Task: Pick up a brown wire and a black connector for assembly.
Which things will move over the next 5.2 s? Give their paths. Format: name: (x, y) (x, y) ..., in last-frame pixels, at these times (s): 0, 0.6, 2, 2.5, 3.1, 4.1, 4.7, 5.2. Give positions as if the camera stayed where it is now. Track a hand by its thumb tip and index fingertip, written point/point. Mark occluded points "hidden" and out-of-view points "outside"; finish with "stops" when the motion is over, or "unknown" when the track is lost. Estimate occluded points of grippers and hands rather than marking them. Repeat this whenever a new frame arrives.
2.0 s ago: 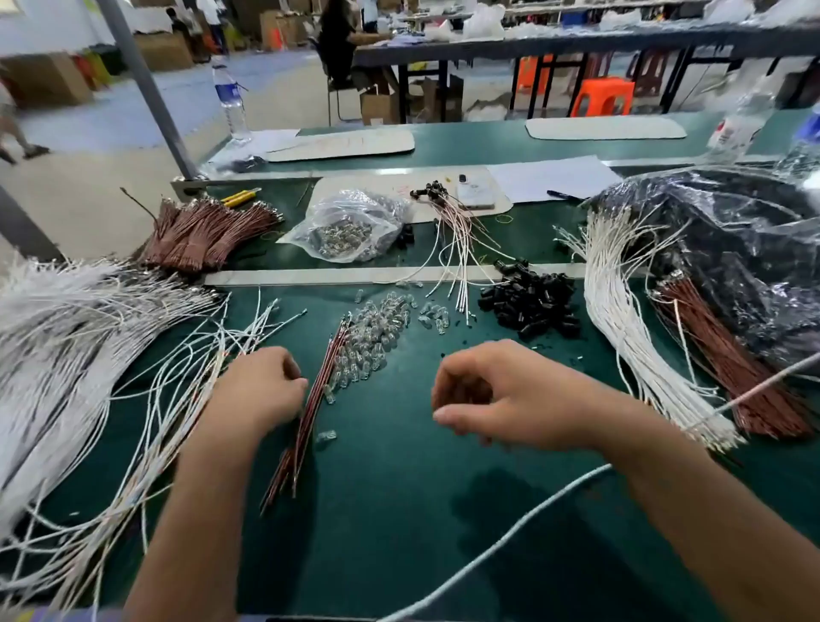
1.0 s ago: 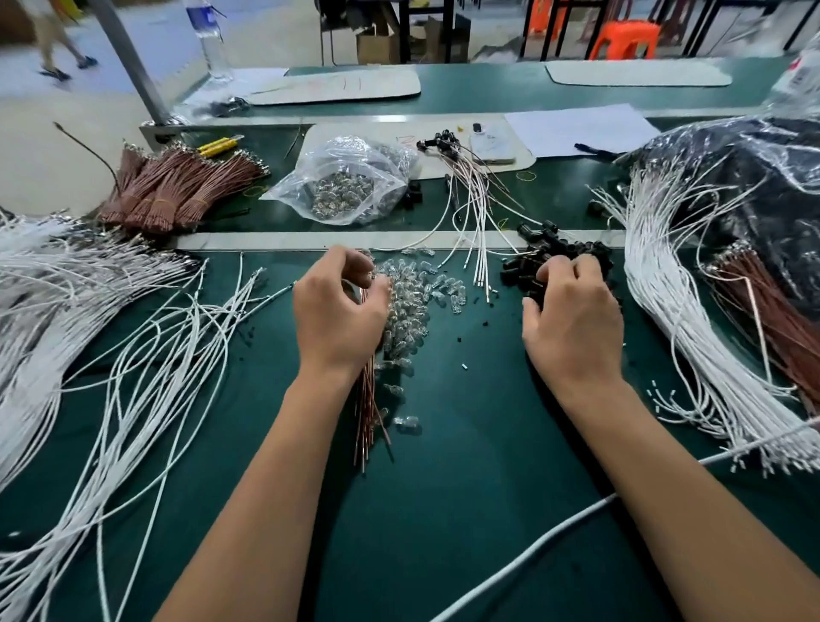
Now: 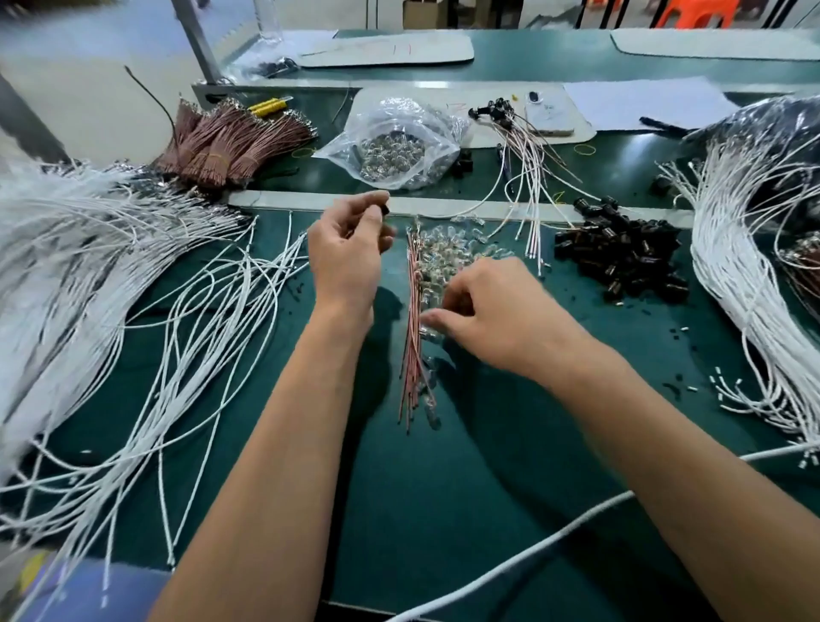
black connector: (383, 209) (360, 219) (500, 255) (508, 259) (522, 271) (443, 213) (503, 240) (513, 240)
brown wire: hidden hidden (606, 243) (596, 243) (600, 248) (482, 298) (511, 370) (536, 361)
left hand: (374, 215)/(388, 204) (349, 227)/(362, 220) (499, 273)/(480, 250) (508, 278)/(490, 253) (524, 284)/(503, 263) (449, 217)/(447, 219) (518, 253)/(508, 241) (530, 264)/(506, 245)
right hand: (419, 311)/(453, 324) (416, 299)/(426, 310) (603, 235)/(602, 248) (572, 243)/(579, 249) (543, 257)/(557, 258) (512, 359)/(529, 370) (492, 318)/(496, 337) (512, 282)/(507, 291)

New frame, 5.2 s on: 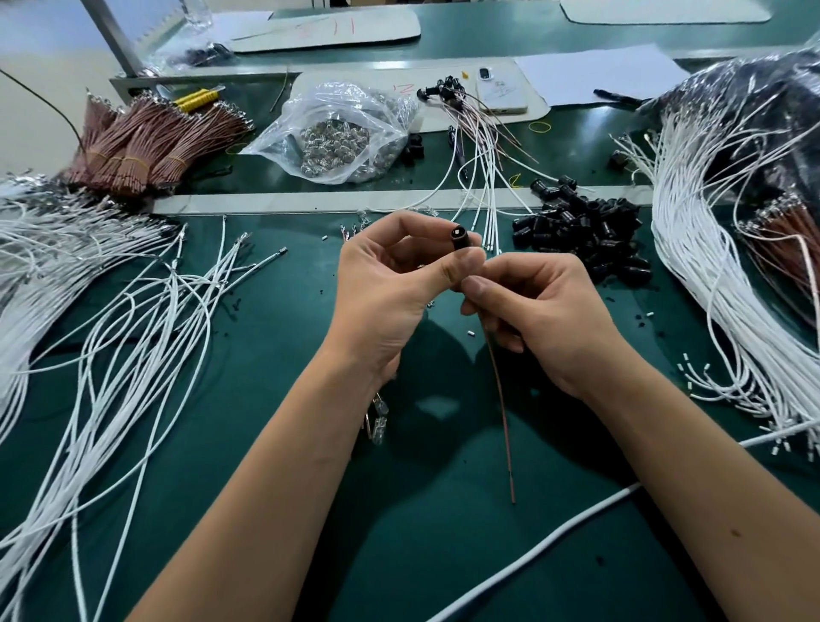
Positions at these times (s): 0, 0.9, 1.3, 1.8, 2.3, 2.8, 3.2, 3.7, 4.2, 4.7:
black connector: (460, 237) (472, 246) (471, 246) (475, 246) (460, 242) (464, 241) (461, 230) (475, 243) (474, 250) (476, 260)
brown wire: (496, 369) (522, 375) (523, 375) (519, 371) (511, 373) (514, 368) (506, 357) stops
left hand: (480, 264)/(454, 243) (465, 264)/(466, 246) (451, 252)/(463, 246) (472, 259)/(483, 241) (461, 250)/(463, 243) (460, 249)/(463, 238) (462, 251)/(463, 228) (483, 273)/(473, 236) (487, 278)/(475, 226) (491, 286)/(477, 244)
right hand: (464, 284)/(460, 293) (479, 272)/(468, 288) (480, 271)/(467, 288) (474, 268)/(485, 299) (474, 280)/(462, 289) (476, 280)/(461, 289) (465, 282)/(459, 286) (474, 272)/(465, 263) (465, 271)/(459, 270) (461, 278)/(458, 279)

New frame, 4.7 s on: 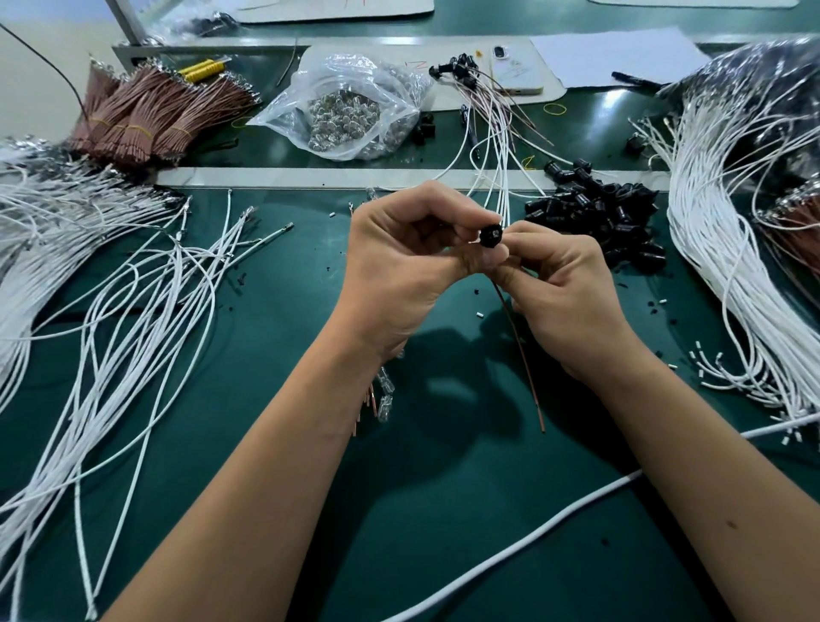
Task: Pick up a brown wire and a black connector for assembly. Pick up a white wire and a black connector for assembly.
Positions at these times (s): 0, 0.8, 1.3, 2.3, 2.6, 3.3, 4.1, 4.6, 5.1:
black connector: (491, 236) (256, 223) (145, 279) (418, 190) (372, 190) (424, 210) (489, 236) (495, 244) (501, 250)
brown wire: (516, 336) (247, 392) (132, 463) (291, 245) (339, 257) (457, 285) (456, 337) (455, 339) (437, 341)
white wire: hidden hidden (193, 307) (482, 209) (433, 197) (524, 181) (642, 157) (676, 178) (674, 180)
left hand: (505, 264)/(493, 220) (280, 241)/(255, 229) (172, 299)/(143, 285) (407, 195)/(426, 173) (363, 192)/(384, 176) (512, 136)/(516, 141) (493, 265)/(490, 238) (495, 272)/(498, 241) (497, 276)/(506, 245)
right hand: (473, 256)/(471, 256) (319, 236)/(339, 268) (232, 288)/(235, 294) (552, 228)/(558, 232) (552, 240)/(558, 235) (499, 262)/(477, 289) (578, 194)/(556, 220) (564, 200)/(564, 213) (551, 207)/(553, 223)

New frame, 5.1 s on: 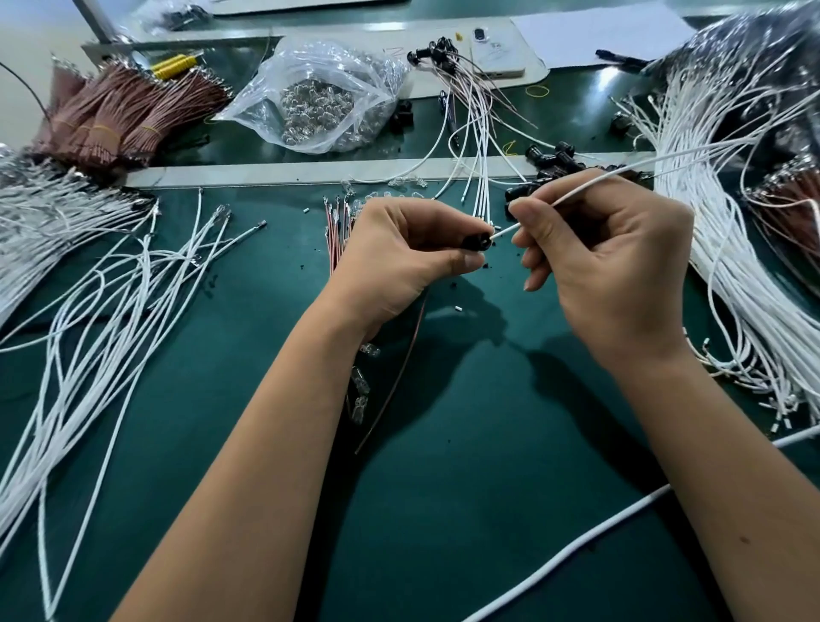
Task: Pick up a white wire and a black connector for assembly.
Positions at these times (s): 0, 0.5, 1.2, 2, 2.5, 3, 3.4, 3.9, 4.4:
black connector: (477, 241) (479, 237) (512, 228) (429, 156) (458, 170) (433, 161) (470, 200) (463, 195) (475, 197)
brown wire: (414, 337) (387, 343) (400, 362) (421, 319) (436, 289) (422, 315) (437, 341) (437, 345) (442, 323)
white wire: (647, 160) (626, 174) (622, 166) (440, 202) (466, 228) (452, 312) (463, 350) (466, 390) (467, 396)
left hand: (474, 268)/(481, 235) (476, 258)/(485, 225) (506, 253)/(505, 234) (440, 178)/(438, 172) (471, 194)/(462, 174) (449, 182)/(440, 171) (488, 221)/(472, 206) (480, 216)/(463, 194) (492, 230)/(474, 192)
right hand: (522, 194)/(526, 210) (511, 206)/(514, 225) (522, 189)/(487, 202) (454, 324)/(476, 337) (459, 271)/(473, 301) (456, 353)/(475, 378) (474, 250)/(472, 283) (463, 254)/(463, 284) (462, 261)/(473, 270)

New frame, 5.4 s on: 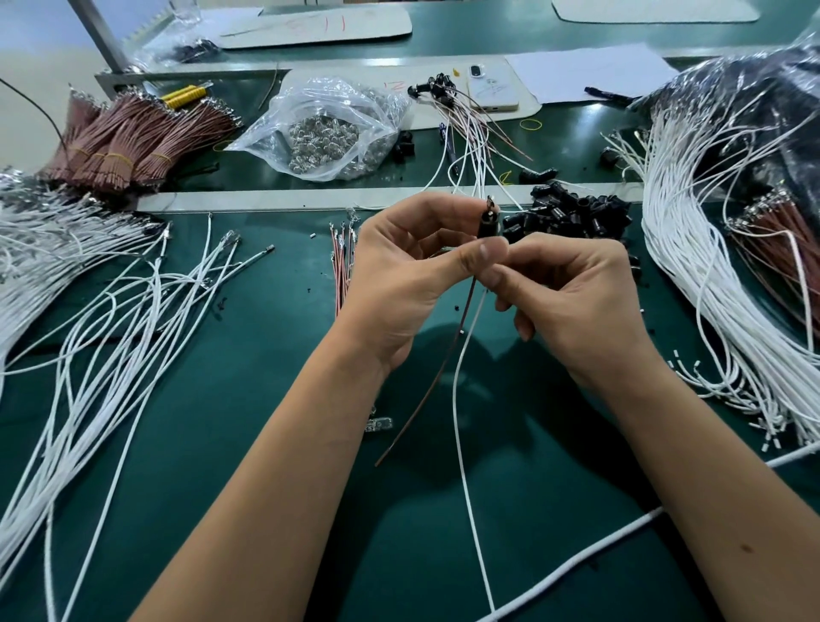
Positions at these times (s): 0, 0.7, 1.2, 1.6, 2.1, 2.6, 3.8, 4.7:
black connector: (488, 224) (502, 240) (505, 244) (500, 241) (472, 209) (471, 228) (487, 220) (507, 232)
brown wire: (454, 344) (434, 337) (433, 342) (432, 339) (454, 333) (492, 371) (515, 354) (496, 351)
white wire: (456, 417) (382, 416) (380, 420) (381, 418) (432, 330) (419, 354) (443, 346) (466, 309)
left hand: (496, 257)/(483, 223) (509, 273)/(502, 238) (516, 275)/(508, 227) (507, 274)/(499, 226) (488, 242)/(475, 212) (435, 217)/(467, 231) (492, 249)/(488, 230) (510, 263)/(502, 223)
right hand: (481, 267)/(485, 273) (482, 268)/(492, 276) (485, 258)/(497, 264) (485, 256)/(497, 264) (473, 282)/(490, 285) (496, 257)/(488, 261) (502, 251)/(499, 252) (504, 254)/(502, 240)

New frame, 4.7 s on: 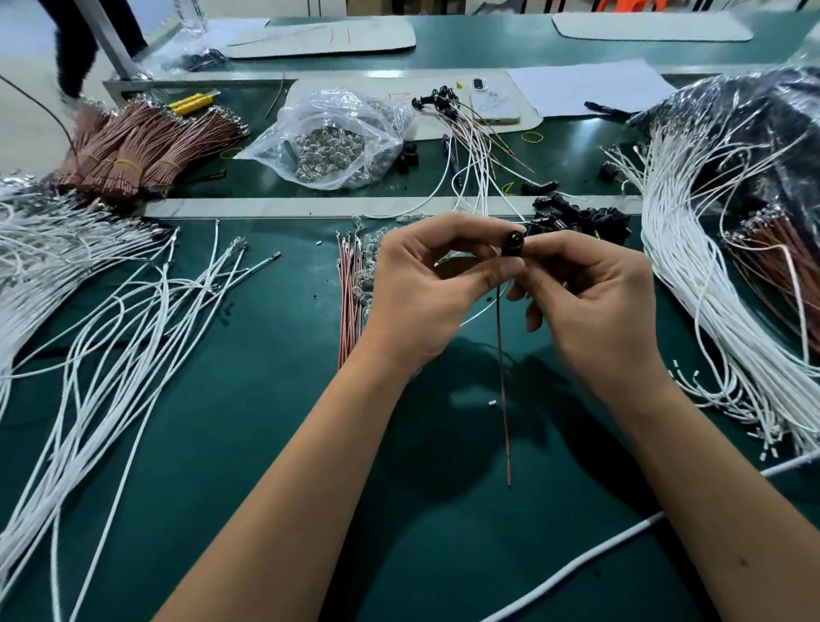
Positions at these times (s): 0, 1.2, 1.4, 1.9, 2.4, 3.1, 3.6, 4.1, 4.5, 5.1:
black connector: (512, 244) (493, 234) (499, 236) (511, 246) (507, 233) (516, 237) (522, 254) (519, 249) (522, 257) (522, 255)
brown wire: (501, 359) (500, 367) (495, 364) (488, 351) (477, 352) (451, 346) (430, 359) (445, 343) (488, 293) (490, 299)
white wire: (471, 318) (446, 355) (447, 351) (469, 313) (450, 338) (449, 339) (404, 384) (402, 390) (406, 383) (405, 383)
left hand: (515, 273)/(508, 234) (496, 257)/(489, 244) (504, 263)/(491, 242) (518, 273)/(509, 229) (512, 257)/(498, 242) (514, 266)/(505, 245) (518, 279)/(517, 226) (517, 279)/(508, 247) (522, 285)/(521, 238) (520, 281)/(518, 235)
right hand: (508, 265)/(507, 251) (500, 263)/(496, 270) (498, 264)/(495, 267) (507, 263)/(506, 246) (504, 258)/(507, 265) (501, 268)/(512, 280) (500, 271)/(515, 274) (502, 265)/(520, 278) stops

